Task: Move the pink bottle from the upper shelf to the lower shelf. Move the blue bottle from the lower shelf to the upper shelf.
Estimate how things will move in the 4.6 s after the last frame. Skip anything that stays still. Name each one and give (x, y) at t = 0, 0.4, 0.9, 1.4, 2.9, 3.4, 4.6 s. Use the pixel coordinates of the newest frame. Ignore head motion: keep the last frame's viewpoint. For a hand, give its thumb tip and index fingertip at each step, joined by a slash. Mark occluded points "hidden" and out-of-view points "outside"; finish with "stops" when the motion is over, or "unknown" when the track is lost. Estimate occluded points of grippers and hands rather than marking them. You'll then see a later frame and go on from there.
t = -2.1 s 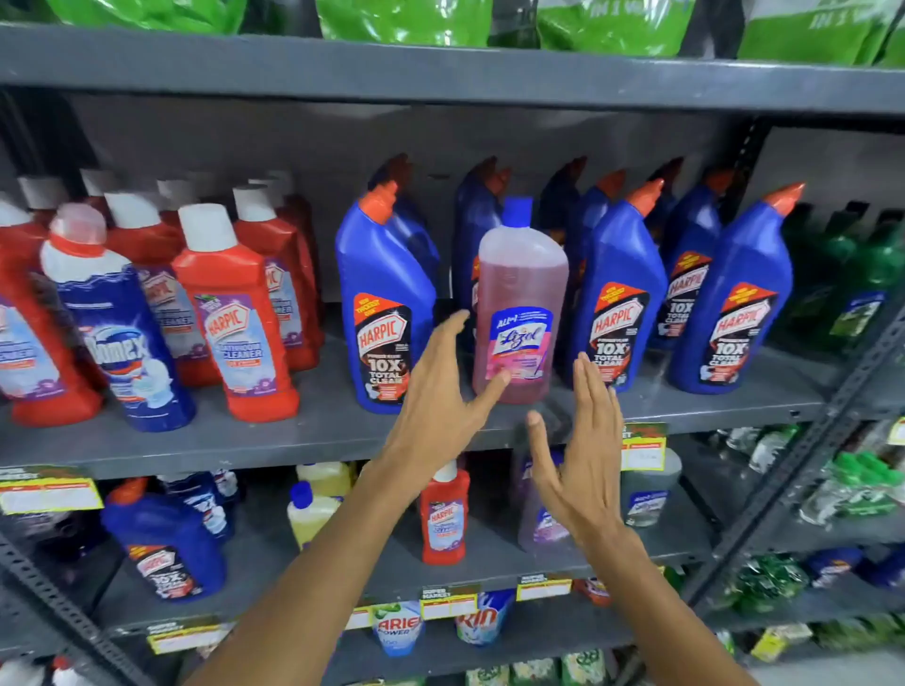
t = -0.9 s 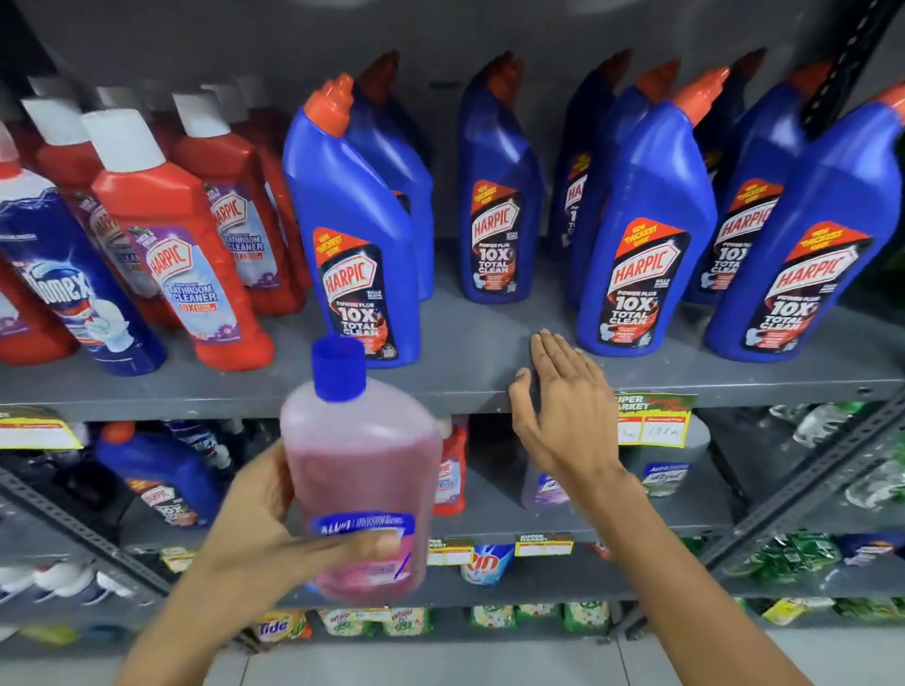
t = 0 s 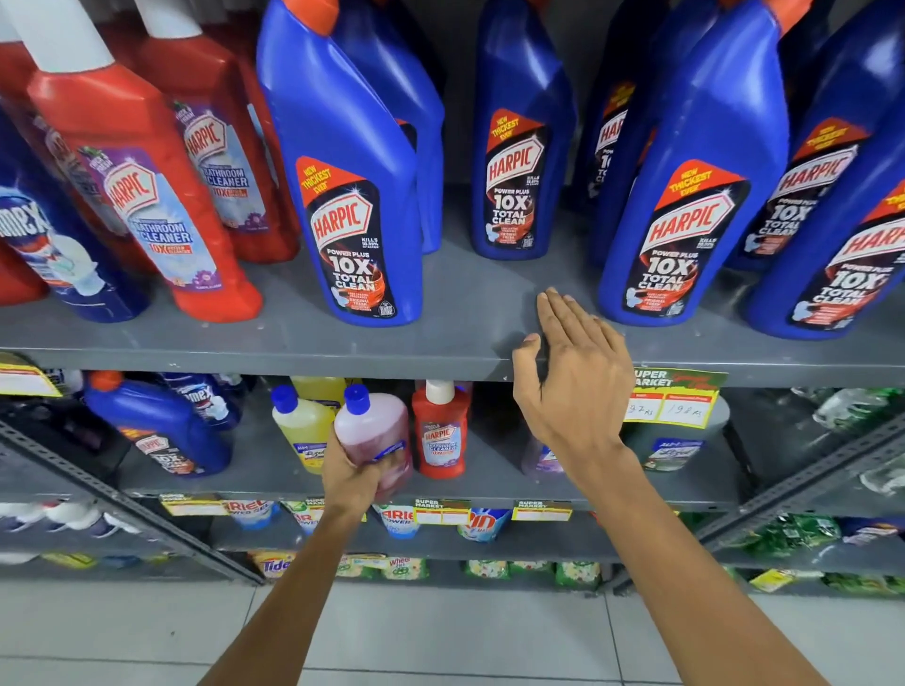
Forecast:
blue Harpic bottle with orange cap: (158, 426) (158, 426) (158, 426) (158, 426) (159, 430) (157, 430) (441, 211)
left hand: (404, 461)/(361, 422) (400, 456)/(357, 417) (400, 458)/(362, 417) (397, 465)/(357, 425) (159, 467)/(144, 432) (165, 456)/(157, 428) (477, 311)/(436, 201)
right hand: (541, 333)/(556, 299) (542, 333)/(555, 300) (542, 333)/(553, 300) (541, 333)/(553, 302) (116, 344)/(144, 313) (119, 342)/(159, 310) (572, 347)/(584, 321)

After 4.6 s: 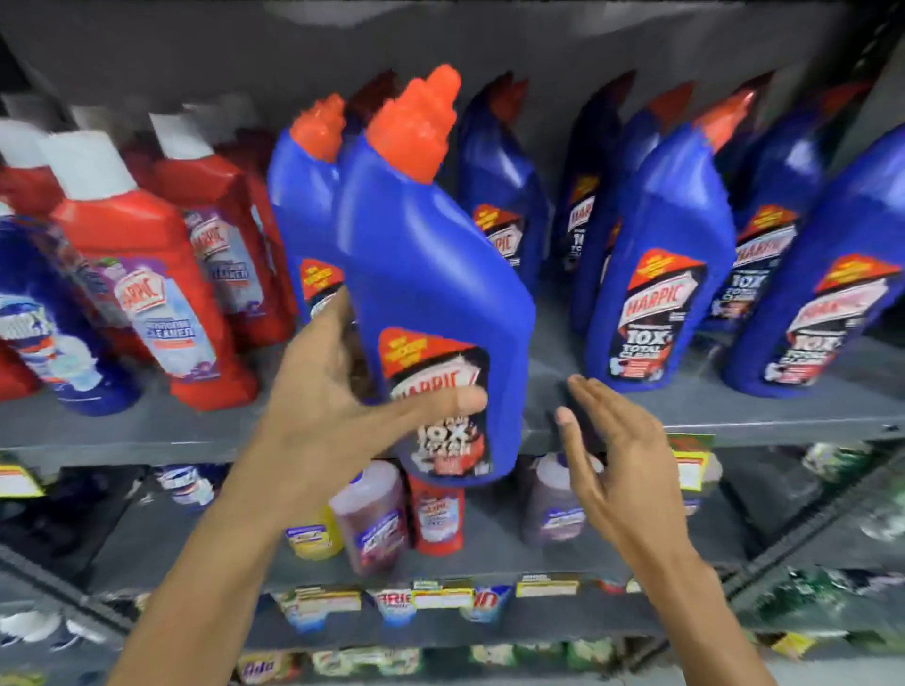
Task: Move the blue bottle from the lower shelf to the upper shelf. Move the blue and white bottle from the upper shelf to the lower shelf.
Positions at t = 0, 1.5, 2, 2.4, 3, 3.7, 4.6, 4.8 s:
blue Harpic bottle with orange cap: (436, 304) (509, 264) (286, 372) stops
blue and white Domex bottle: (54, 325) (54, 325) (54, 325) (54, 325) (46, 286) outside (150, 523) (149, 521)
left hand: (476, 399)/(432, 298) (538, 363)/(483, 295) (246, 486)/(228, 470) outside (70, 335)/(63, 280) outside (154, 551)/(150, 511) (151, 551)/(150, 510)
right hand: (565, 417)/(573, 389) (565, 419)/(578, 389) (384, 479)/(391, 435) (85, 470)/(142, 404) (108, 432)/(155, 393) stops

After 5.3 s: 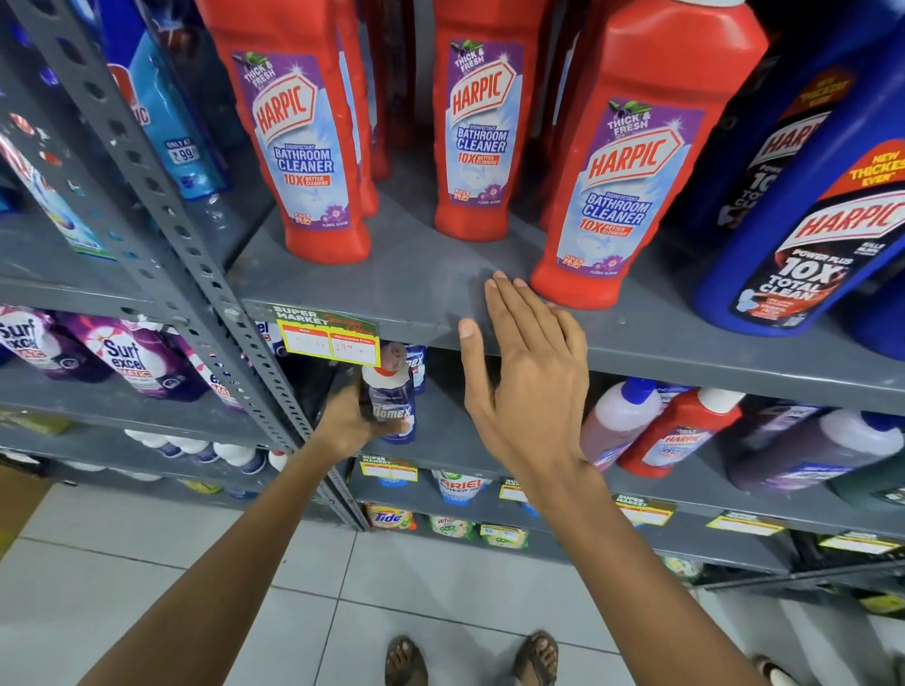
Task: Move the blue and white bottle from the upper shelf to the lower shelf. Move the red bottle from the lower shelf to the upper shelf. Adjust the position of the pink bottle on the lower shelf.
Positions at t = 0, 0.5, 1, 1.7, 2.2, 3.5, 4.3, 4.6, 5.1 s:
red Harpic bottle with white cap: (680, 433) (680, 433) (684, 433) (686, 443) (676, 476) (449, 136) stops
left hand: (402, 431)/(380, 381) (567, 518)/(553, 504) (711, 458)/(659, 406) (694, 466)/(673, 422) (706, 520)/(655, 438) (448, 165)/(426, 85) (443, 381)/(420, 365) (636, 487)/(613, 454) (628, 455)/(587, 426)
right hand: (480, 321)/(503, 286) (712, 511)/(713, 480) (693, 493)/(706, 460) (690, 489)/(692, 463) (709, 500)/(703, 460) (501, 335)/(518, 300) (605, 469)/(617, 426) (704, 511)/(710, 476) (688, 499)/(694, 466)

